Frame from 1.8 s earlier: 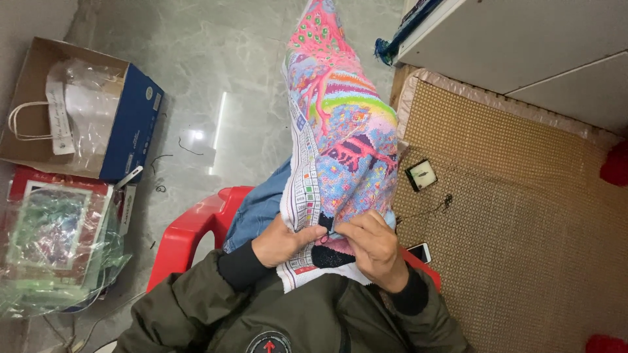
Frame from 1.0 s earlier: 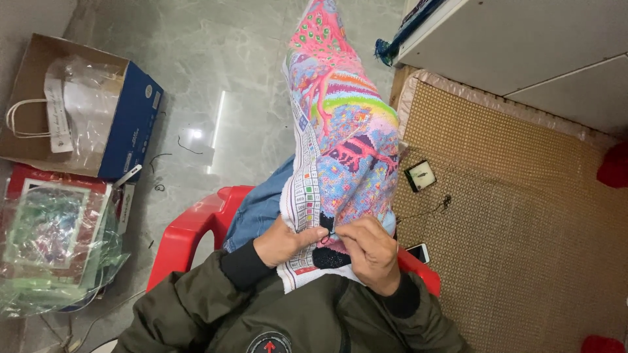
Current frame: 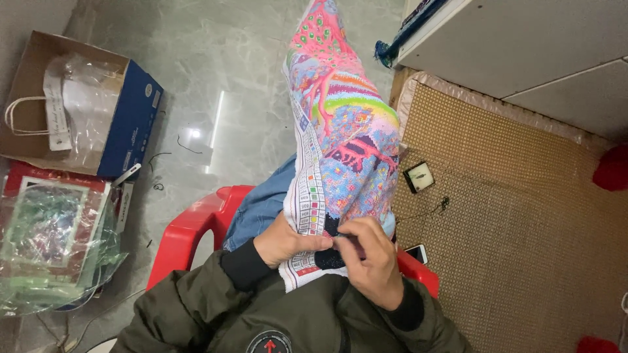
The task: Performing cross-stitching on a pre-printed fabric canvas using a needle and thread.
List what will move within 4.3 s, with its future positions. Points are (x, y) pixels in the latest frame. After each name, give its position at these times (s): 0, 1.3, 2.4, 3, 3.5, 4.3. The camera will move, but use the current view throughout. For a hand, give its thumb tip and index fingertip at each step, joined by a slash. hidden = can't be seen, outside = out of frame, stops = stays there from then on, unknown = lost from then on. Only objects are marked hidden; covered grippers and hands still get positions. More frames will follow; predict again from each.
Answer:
needle with black thread: (335, 236) (337, 214) (336, 230) (356, 234) (394, 187) (387, 186)
left hand: (333, 243)/(336, 208) (337, 235)/(331, 222) (329, 235)/(330, 225) (329, 236)/(332, 209) (342, 229)/(331, 212) (301, 209)/(263, 169)
right hand: (339, 237)/(340, 231) (349, 205)/(344, 213) (343, 233)/(341, 226) (365, 236)/(362, 238) (407, 185)/(402, 181) (398, 190)/(399, 179)

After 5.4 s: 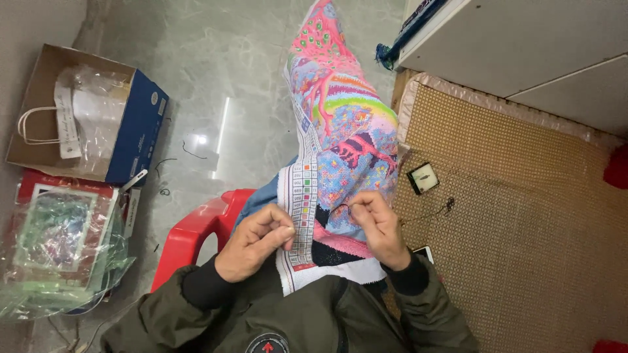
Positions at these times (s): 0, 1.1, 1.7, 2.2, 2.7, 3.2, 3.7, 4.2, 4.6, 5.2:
needle with black thread: (346, 205) (351, 219) (340, 227) (337, 229) (337, 228) (336, 227) (334, 229) (330, 225) stops
left hand: (290, 230)/(294, 230) (311, 238)/(267, 177) (330, 231)/(332, 208) (328, 232)/(332, 206) (328, 232)/(331, 209) (328, 232)/(332, 207) (328, 232)/(329, 213) (329, 217)/(325, 212) stops
right hand: (357, 206)/(349, 203) (362, 222)/(356, 221) (354, 234)/(345, 228) (353, 235)/(343, 227) (351, 234)/(342, 228) (351, 233)/(341, 229) (357, 235)/(339, 229) (338, 222)/(332, 226) stops

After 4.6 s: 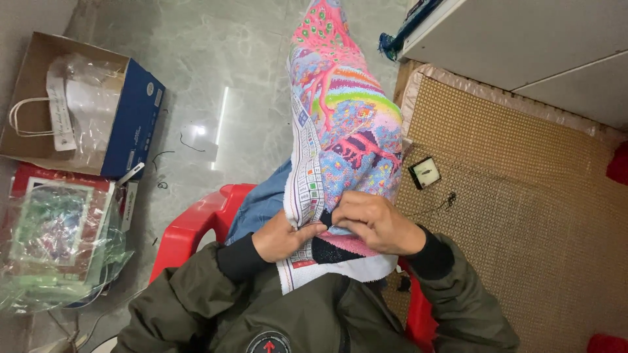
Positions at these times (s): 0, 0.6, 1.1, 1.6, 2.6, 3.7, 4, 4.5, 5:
needle with black thread: (331, 223) (331, 223) (334, 223) (328, 233) (310, 291) (342, 233) (338, 228) stops
left hand: (332, 215)/(328, 212) (329, 215)/(326, 213) (333, 228)/(332, 223) (327, 234)/(332, 221) (340, 234)/(335, 222) (328, 224)/(331, 219) stops
right hand: (337, 219)/(328, 226) (338, 221)/(330, 227) (346, 234)/(333, 221) (333, 242)/(325, 238) (311, 294)/(312, 293) (352, 232)/(347, 228) stops

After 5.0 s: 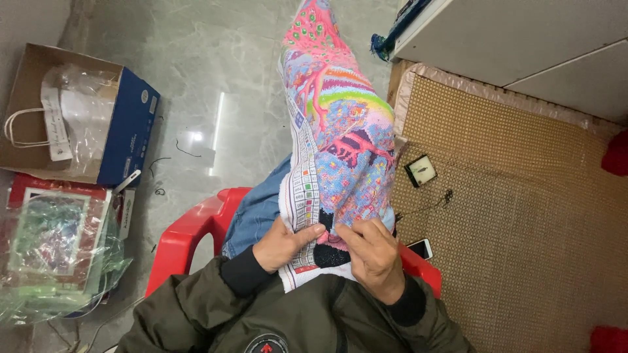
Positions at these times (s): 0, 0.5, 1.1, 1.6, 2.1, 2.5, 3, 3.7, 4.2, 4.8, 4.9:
needle with black thread: (334, 228) (331, 229) (328, 229) (329, 226) (330, 225) (335, 229) (334, 230) (330, 231) (327, 225) (336, 235) (346, 232)
left hand: (324, 225)/(332, 212) (322, 225)/(328, 204) (320, 228)/(321, 213) (332, 218)/(324, 207) (333, 217)/(327, 212) (327, 227)/(333, 214) (331, 235)/(333, 230) (333, 242)/(332, 206) (319, 230)/(329, 221) (318, 223)/(326, 214) (317, 222)/(326, 212)
right hand: (349, 233)/(339, 226) (344, 232)/(337, 227) (339, 229)/(332, 225) (339, 224)/(330, 225) (339, 223)/(330, 222) (350, 232)/(342, 227) (349, 239)/(340, 227) (336, 236)/(333, 231) (339, 236)/(333, 222) (368, 242)/(365, 243) (369, 226)/(364, 227)

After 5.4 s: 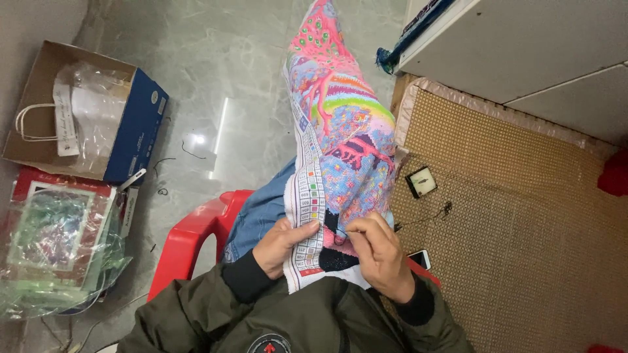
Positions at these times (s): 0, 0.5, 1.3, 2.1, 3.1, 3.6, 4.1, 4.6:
needle with black thread: (342, 230) (351, 227) (331, 243) (335, 283) (302, 278) (330, 256) (338, 278) (381, 209)
left hand: (317, 225)/(326, 219) (338, 247)/(334, 223) (323, 249)/(326, 228) (307, 215)/(302, 222) (312, 263)/(314, 262) (313, 267)/(306, 274) (322, 244)/(341, 235) (331, 227)/(336, 226)
right hand: (353, 232)/(348, 233) (360, 233)/(356, 226) (332, 244)/(339, 241) (341, 280)/(341, 286) (315, 282)/(305, 272) (349, 255)/(339, 246) (348, 269)/(332, 258) (393, 197)/(389, 197)

